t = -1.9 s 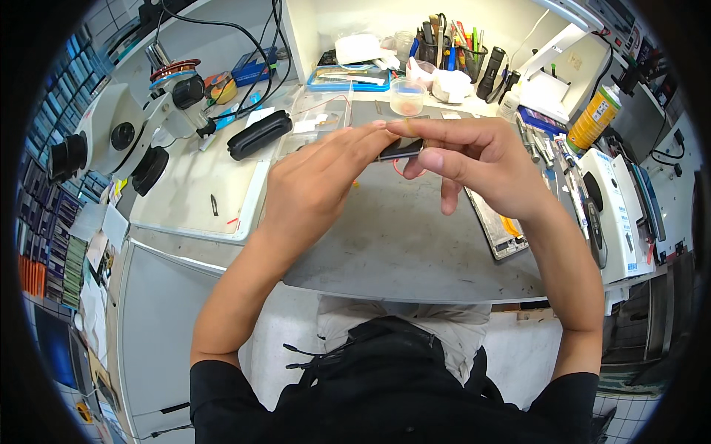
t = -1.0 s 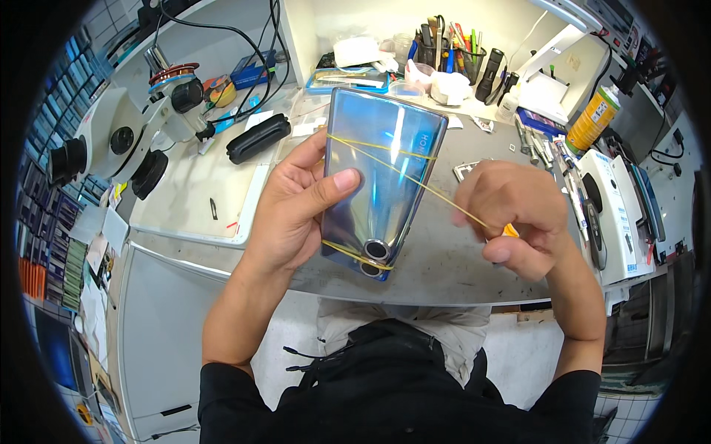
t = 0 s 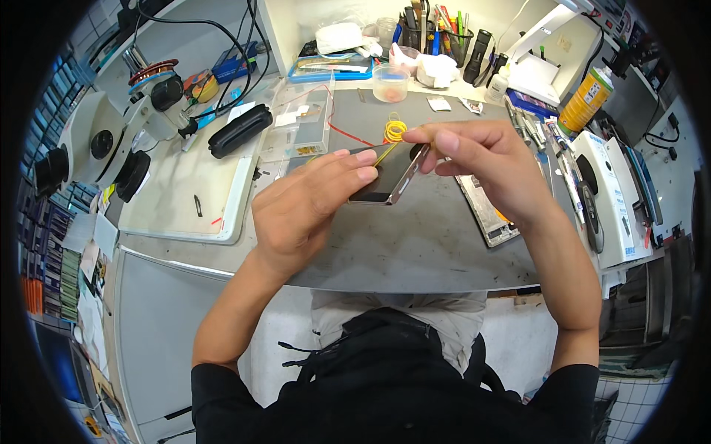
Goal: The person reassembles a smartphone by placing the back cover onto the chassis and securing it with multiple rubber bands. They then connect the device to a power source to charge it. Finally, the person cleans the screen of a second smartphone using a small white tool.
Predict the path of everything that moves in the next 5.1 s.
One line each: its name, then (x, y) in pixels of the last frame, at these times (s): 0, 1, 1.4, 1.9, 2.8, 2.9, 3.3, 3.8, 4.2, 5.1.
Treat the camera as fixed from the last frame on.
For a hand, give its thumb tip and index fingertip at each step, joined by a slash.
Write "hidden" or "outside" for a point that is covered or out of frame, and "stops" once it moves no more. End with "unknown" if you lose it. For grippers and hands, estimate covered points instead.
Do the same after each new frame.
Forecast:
blue Honor smartphone: (367, 175) (387, 147) (379, 184) (375, 178) (376, 175) (377, 174) (375, 175) (358, 152) (368, 165) (369, 168)
yellow rubber band: (388, 152) (378, 161) (374, 164) (370, 159) (377, 177) (378, 180) (376, 186) (365, 168) (372, 180) (372, 184)
small SIM card tray: hidden hidden hidden hidden hidden hidden hidden (510, 132) (487, 128) (339, 120)
left hand: (347, 188)/(372, 164) (366, 169)/(379, 130) (362, 191)/(351, 141) (324, 150)/(349, 139) (342, 173)/(355, 178) (344, 175)/(356, 181) (345, 181)/(349, 194) (335, 147)/(342, 129) (355, 169)/(353, 137) (360, 171)/(360, 145)
right hand: (432, 141)/(408, 140) (392, 190)/(382, 153) (411, 159)/(410, 143) (410, 161)/(401, 146) (409, 186)/(401, 170) (408, 187)/(401, 171) (407, 194)/(399, 176) (505, 130)/(505, 124) (508, 130)/(515, 130) (365, 104)/(336, 98)

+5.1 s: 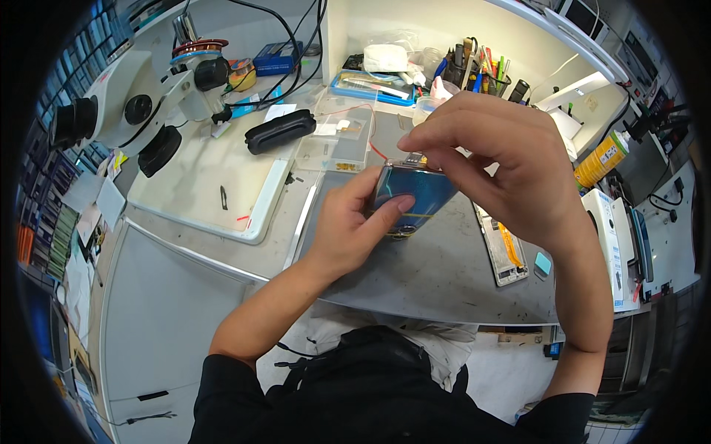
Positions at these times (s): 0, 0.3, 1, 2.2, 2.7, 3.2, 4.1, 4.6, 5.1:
blue Honor smartphone: (413, 200) (414, 197) (413, 196) (402, 193) (376, 180) (377, 180) (418, 185) (379, 187) (408, 183)
yellow rubber band: (413, 215) (414, 215) (413, 214) (407, 206) (383, 191) (384, 191) (415, 203) (381, 203) hidden
yellow rubber band: hidden hidden hidden hidden hidden (427, 163) (421, 130) (397, 148) (446, 166)
small SIM card tray: (412, 158) (415, 145) (395, 155) hidden hidden hidden hidden hidden hidden
left hand: (406, 202)/(407, 176) (406, 200)/(410, 173) (404, 199)/(409, 172) (398, 185)/(402, 155) (369, 163)/(367, 143) (369, 161)/(369, 142) (420, 180)/(398, 106) (361, 160)/(370, 126) (407, 189)/(441, 174)
right hand: (436, 147)/(417, 137) (441, 138)/(433, 137) (429, 157)/(424, 155) (412, 164)/(398, 146) (445, 171)/(440, 165) (438, 174)/(442, 172) (439, 121)/(441, 113) (515, 195)/(527, 190) (464, 135)/(462, 165)

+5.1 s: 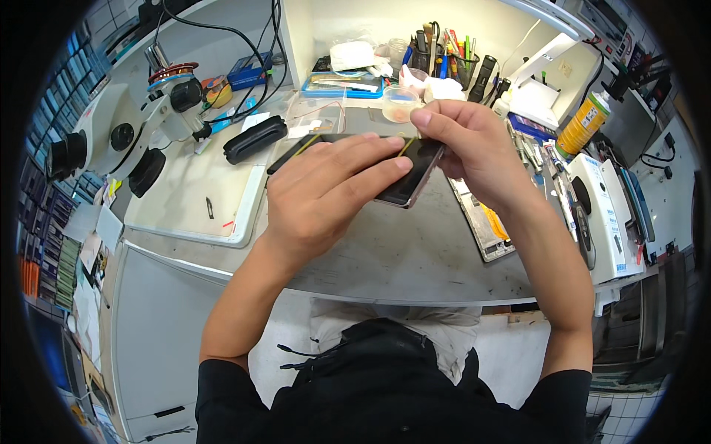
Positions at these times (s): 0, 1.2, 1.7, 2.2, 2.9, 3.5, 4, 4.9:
blue Honor smartphone: (367, 166) (366, 180) (353, 194) (403, 198) (396, 177) (387, 173) (383, 186) (353, 156)
yellow rubber band: hidden (363, 198) (353, 208) hidden hidden hidden hidden (351, 170)
yellow rubber band: (407, 147) (387, 147) (370, 157) (424, 177) (408, 173) (395, 170) (398, 184) (361, 130)
left hand: (369, 173)/(396, 152) (345, 147)/(361, 121) (328, 152)/(353, 130) (376, 204)/(402, 169) (378, 191)/(392, 165) (383, 184)/(375, 140) (385, 193)/(377, 154) (347, 148)/(341, 117)
right hand: (419, 112)/(424, 142) (451, 189)/(462, 183) (468, 231)/(496, 218) (432, 137)/(454, 170) (405, 181)/(396, 159) (401, 187)/(396, 162) (405, 189)/(405, 174) (422, 146)/(418, 127)

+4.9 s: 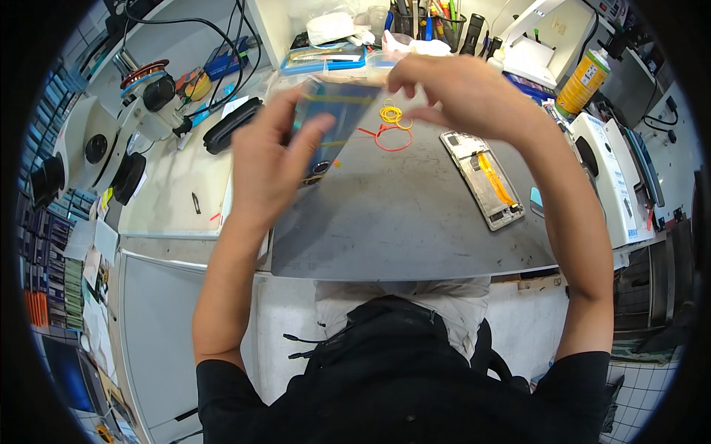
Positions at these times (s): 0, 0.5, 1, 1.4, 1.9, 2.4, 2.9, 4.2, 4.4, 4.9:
blue Honor smartphone: (331, 128) (331, 135) (333, 134) (333, 135) (295, 119) (290, 122) (302, 133) (336, 120) (312, 131) (314, 137)
yellow rubber band: (331, 143) (338, 144) (338, 143) (338, 144) (283, 116) (270, 115) (278, 124) (355, 141) (323, 146) (325, 152)
yellow rubber band: (337, 99) (321, 98) (322, 97) (315, 98) (234, 65) (220, 81) (239, 95) (338, 187) (321, 185) (325, 184)
yellow rubber band: hidden (400, 118) (379, 60) (349, 80) (308, 105) (293, 107) (299, 110) (313, 125) (298, 155) (303, 166)
left hand: (324, 119)/(314, 88) (324, 111)/(311, 85) (351, 99)/(334, 66) (341, 93)/(336, 66) (217, 72)/(243, 52) (206, 90)/(226, 67) (226, 109)/(272, 90) (321, 123)/(310, 86) (314, 115)/(313, 101) (326, 116)/(316, 99)
right hand: (407, 110)/(402, 90) (409, 115)/(408, 111) (393, 63)/(400, 59) (376, 93)/(374, 84) (407, 160)/(408, 153) (365, 151)/(370, 144) (362, 143)/(366, 134) (330, 61)/(335, 53) (376, 89)/(375, 82) (396, 96)/(398, 94)

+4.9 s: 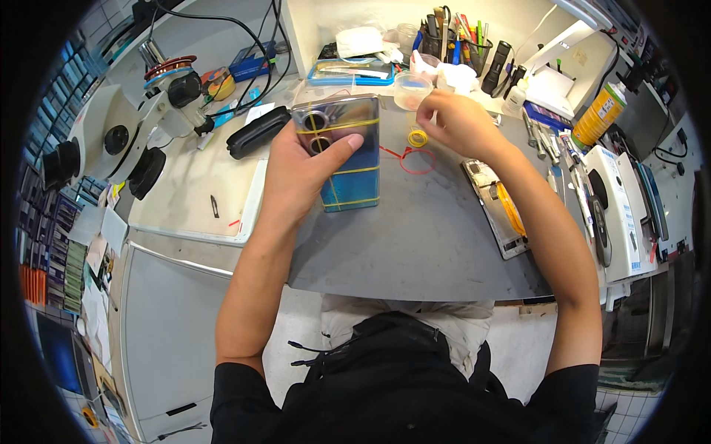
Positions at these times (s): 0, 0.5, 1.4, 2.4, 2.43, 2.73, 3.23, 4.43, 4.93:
blue Honor smartphone: (344, 155) (362, 158) (327, 147) (323, 175) (321, 180) (294, 240) (162, 372) outside outside
yellow rubber band: (354, 171) (369, 171) (333, 154) hidden hidden hidden hidden outside hidden
yellow rubber band: (351, 203) (366, 206) (381, 195) hidden hidden hidden hidden hidden hidden
yellow rubber band: (331, 183) (350, 182) (322, 174) hidden hidden hidden hidden hidden hidden
yellow rubber band: (423, 125) (384, 89) (362, 134) (331, 173) (329, 178) (300, 238) (170, 372) outside outside
grey multi-head charging cable: hidden hidden hidden hidden hidden hidden outside (179, 430) (182, 392)
left hand: (359, 136)/(349, 116) (385, 133)/(367, 86) (280, 100)/(291, 76) (324, 206)/(309, 106) (331, 219)/(314, 111) (292, 272)/(276, 179) (192, 383)/(134, 366) outside outside
right hand: (423, 119)/(424, 116) (401, 94)/(401, 86) (425, 182)/(425, 176) (357, 269)/(358, 161) (354, 280)/(354, 170) (328, 329)/(322, 230) (303, 408)/(272, 371) (217, 437)/(212, 434) (218, 402)/(215, 398)

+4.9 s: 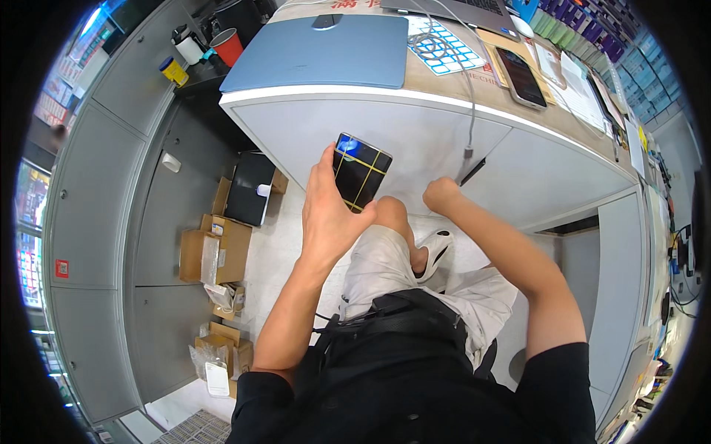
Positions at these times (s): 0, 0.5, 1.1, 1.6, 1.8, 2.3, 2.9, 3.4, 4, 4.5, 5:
blue Honor smartphone: (358, 175) (352, 126) (396, 97) (402, 98) (407, 92) (425, 86) (415, 100) (422, 94) (475, 72) (460, 70) (454, 77)
yellow rubber band: hidden hidden (392, 94) (409, 92) (416, 91) (433, 88) (414, 94) (427, 97) (474, 71) (460, 68) (454, 76)
yellow rubber band: hidden hidden (426, 142) (434, 139) (440, 142) (459, 140) (448, 144) (451, 154) (483, 102) (464, 97) (459, 108)
yellow rubber band: hidden hidden hidden hidden hidden (421, 112) (404, 118) (413, 123) (463, 76) (449, 71) (443, 77)
yellow rubber band: (368, 178) hidden hidden hidden hidden (437, 84) (429, 93) (437, 90) (486, 74) (471, 70) (465, 79)
grey multi-head charging cable: (464, 166) (479, 173) (458, 189) (457, 178) (461, 175) (470, 170) (467, 182) (459, 186) (495, 144) (469, 135) (463, 144)
left hand: (368, 203)/(329, 144) (359, 112)/(338, 81) (395, 62)/(389, 72) (403, 62)/(394, 71) (421, 65)/(399, 63) (398, 68)/(392, 57) (383, 75)/(394, 66) (404, 70)/(410, 55) (401, 21)/(377, 21) outside outside
right hand: (433, 204)/(432, 197) (470, 177)/(443, 176) (444, 189)/(438, 172) (449, 179)/(449, 156) (451, 179)/(451, 158) (460, 172)/(458, 159) (460, 183)/(450, 165) (453, 184)/(441, 190) (490, 103)/(481, 106) (472, 98)/(492, 62) (542, 208)/(551, 174)

